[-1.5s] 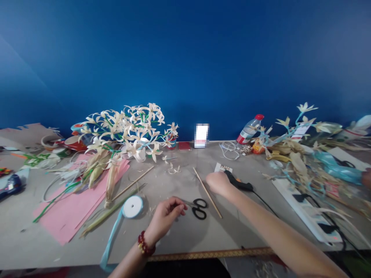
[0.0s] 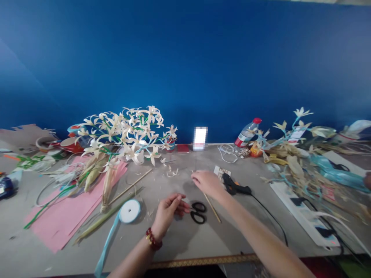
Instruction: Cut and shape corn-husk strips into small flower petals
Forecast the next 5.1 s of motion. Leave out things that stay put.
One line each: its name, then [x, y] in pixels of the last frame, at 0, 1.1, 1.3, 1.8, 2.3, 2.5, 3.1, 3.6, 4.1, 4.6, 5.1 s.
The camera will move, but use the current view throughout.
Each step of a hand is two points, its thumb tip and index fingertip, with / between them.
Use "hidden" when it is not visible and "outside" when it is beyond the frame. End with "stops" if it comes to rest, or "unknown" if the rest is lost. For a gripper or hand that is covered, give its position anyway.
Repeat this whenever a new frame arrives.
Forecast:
black-handled scissors: [195, 212] [195, 212] [195, 212] [194, 217] [185, 196] [193, 201] [192, 205] stops
thin pale corn-husk strip: hidden hidden hidden hidden hidden hidden hidden [135, 193] [170, 190] [179, 190] [179, 200]
left hand: [182, 196]/[186, 199] [183, 200]/[184, 199] [185, 201]/[185, 204] [182, 212]/[186, 209] [178, 206]/[178, 208] [183, 203]/[182, 208] [170, 208]/[173, 205] [174, 216]/[176, 215] [167, 207]/[172, 205] [167, 197]/[171, 197] [164, 199]/[166, 215]
right hand: [194, 183]/[192, 185] [194, 184]/[193, 186] [184, 194]/[184, 194] [187, 202]/[186, 204] [194, 200]/[188, 198] [192, 196]/[188, 195] [179, 167]/[176, 168] [138, 188]/[133, 191] [174, 182]/[173, 183] [192, 185]/[193, 187] [197, 195]/[199, 198]

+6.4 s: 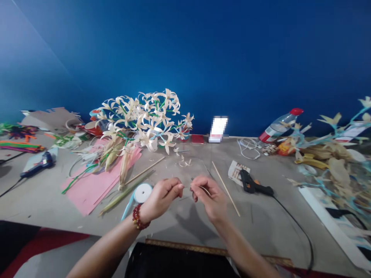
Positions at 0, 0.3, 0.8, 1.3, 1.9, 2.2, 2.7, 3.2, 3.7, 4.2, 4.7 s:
thin pale corn-husk strip: [188, 188] [192, 185] [199, 186] [205, 187] [209, 194] [209, 191] [216, 189] [215, 182] [201, 193] [198, 193] [225, 185]
left hand: [182, 184]/[179, 198] [182, 187]/[181, 191] [184, 188]/[182, 195] [189, 190]/[191, 194] [191, 192]/[190, 202] [192, 189]/[187, 206] [193, 198]/[195, 199] [192, 195]/[193, 197] [197, 196]/[198, 203] [196, 195]/[199, 198] [195, 197]/[198, 196]
right hand: [194, 186]/[195, 191] [201, 183]/[203, 188] [205, 184]/[205, 188] [198, 190]/[195, 187] [199, 190]/[199, 198] [201, 191]/[203, 200] [205, 185]/[211, 200] [206, 183]/[206, 194] [202, 186]/[204, 198] [201, 189]/[198, 191] [209, 183]/[215, 200]

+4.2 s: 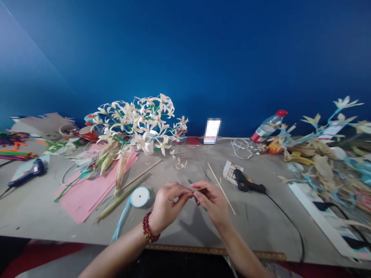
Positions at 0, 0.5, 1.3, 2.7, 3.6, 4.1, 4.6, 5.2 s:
thin pale corn-husk strip: [194, 193] [219, 183] [209, 186] [195, 221] [207, 211] [185, 194] [188, 181] [186, 184]
left hand: [192, 194]/[195, 198] [191, 197]/[194, 196] [182, 197]/[185, 196] [158, 226]/[163, 216] [191, 243]/[197, 235] [185, 196]/[185, 201] [183, 182]/[184, 180] [184, 185]/[187, 185]
right hand: [197, 189]/[194, 191] [204, 183]/[210, 199] [210, 184]/[213, 199] [196, 216]/[196, 222] [198, 213]/[201, 223] [190, 193]/[183, 190] [192, 182]/[192, 185] [189, 189]/[186, 188]

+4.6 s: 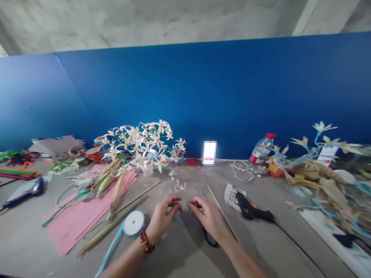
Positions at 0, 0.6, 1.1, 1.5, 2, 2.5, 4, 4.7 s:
thin pale corn-husk strip: [185, 202] [183, 206] [183, 210] [182, 211] [177, 209] [186, 212] [187, 212] [191, 209]
left hand: [180, 204]/[181, 202] [181, 207]/[184, 208] [182, 209]/[182, 210] [181, 209]/[181, 214] [179, 204]/[178, 208] [182, 208]/[181, 211] [184, 211]/[182, 215] [186, 216]/[190, 216]
right hand: [190, 204]/[190, 208] [186, 212]/[184, 211] [188, 213]/[186, 214] [186, 216]/[180, 206] [190, 210]/[188, 210] [194, 205]/[194, 206] [187, 214]/[185, 212] [198, 199]/[198, 203]

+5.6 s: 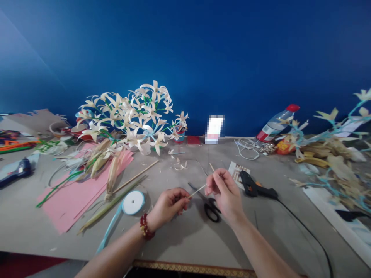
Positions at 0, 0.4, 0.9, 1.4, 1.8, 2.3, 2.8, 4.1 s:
thin pale corn-husk strip: [198, 191] [198, 190] [198, 190] [190, 196] [188, 193] [187, 195] [185, 191] [184, 192]
left hand: [191, 200]/[189, 201] [190, 198]/[188, 200] [189, 198]/[185, 200] [185, 197]/[186, 198] [184, 197]/[187, 198] [180, 195]/[184, 196] [178, 190]/[180, 193] [178, 190]/[180, 191]
right hand: [215, 175]/[217, 178] [217, 175]/[218, 178] [216, 175]/[217, 178] [201, 193]/[197, 179] [194, 193]/[189, 194] [194, 191]/[192, 195] [196, 190]/[195, 195] [190, 193]/[191, 196]

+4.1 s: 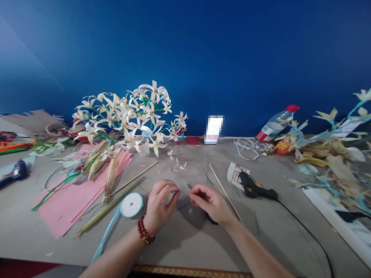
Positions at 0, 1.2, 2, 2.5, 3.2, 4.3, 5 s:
thin pale corn-husk strip: [184, 194] [185, 197] [187, 196] [188, 197] [187, 197] [185, 199] [180, 200]
left hand: [177, 192]/[180, 193] [184, 195]/[185, 196] [183, 192]/[181, 194] [183, 194]/[182, 197] [184, 195]/[183, 195] [185, 201]/[189, 198] [179, 189]/[181, 186]
right hand: [189, 195]/[191, 199] [188, 199]/[186, 201] [190, 195]/[191, 195] [193, 192]/[193, 186] [193, 195]/[190, 198] [189, 200]/[185, 200] [186, 206]/[187, 201]

